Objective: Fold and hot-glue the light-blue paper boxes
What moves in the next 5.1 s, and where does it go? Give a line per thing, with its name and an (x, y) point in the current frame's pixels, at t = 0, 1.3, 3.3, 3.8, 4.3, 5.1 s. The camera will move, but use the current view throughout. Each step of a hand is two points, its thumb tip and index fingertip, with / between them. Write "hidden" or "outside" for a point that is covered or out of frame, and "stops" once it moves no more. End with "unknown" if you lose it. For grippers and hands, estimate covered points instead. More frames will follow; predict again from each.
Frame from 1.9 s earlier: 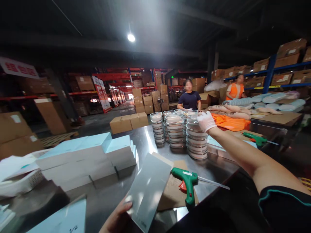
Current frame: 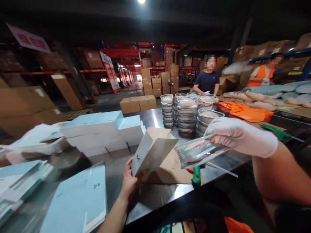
light-blue paper box: (152, 153) (161, 165) (167, 169) (164, 167) (165, 170) (165, 164)
clear lidded container: (200, 150) (161, 156) hidden hidden hidden hidden
green hot glue gun: (196, 173) (196, 173) hidden hidden (186, 158) (178, 153)
left hand: (146, 169)/(134, 157) (155, 171)/(146, 158) (164, 163)/(155, 156) (160, 164)/(151, 158) (155, 162)/(149, 157) (160, 173)/(160, 164)
right hand: (211, 136)/(210, 142) (173, 161)/(171, 146) unknown

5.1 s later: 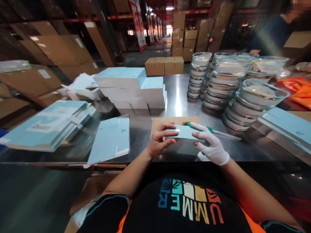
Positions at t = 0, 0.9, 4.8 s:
light-blue paper box: (182, 134) (191, 121) (159, 76)
left hand: (176, 140)/(178, 132) (182, 130)/(180, 127) (162, 123)/(162, 120)
right hand: (195, 142)/(192, 135) (198, 135)/(201, 124) (198, 141)/(193, 137)

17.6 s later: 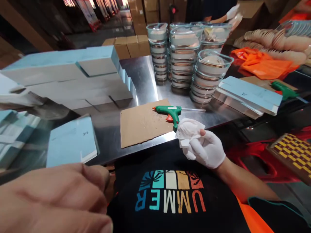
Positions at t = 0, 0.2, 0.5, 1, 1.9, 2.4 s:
right hand: (194, 129)/(179, 124) (198, 127)/(186, 126) (196, 125)/(187, 127) (194, 126)/(185, 127) (190, 127)/(179, 130) (191, 127)/(184, 139)

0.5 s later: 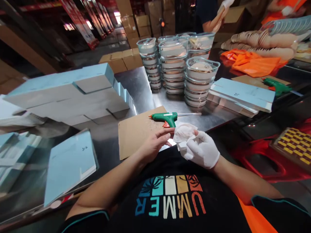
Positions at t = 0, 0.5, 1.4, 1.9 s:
white paper tissue: (184, 137) (183, 138) (178, 141) (178, 144)
left hand: (173, 134)/(176, 131) (179, 136)/(176, 134) (175, 137)/(169, 138) (174, 139)/(169, 140)
right hand: (189, 130)/(181, 133) (187, 131)/(179, 133) (183, 133)/(174, 136) (184, 133)/(179, 145)

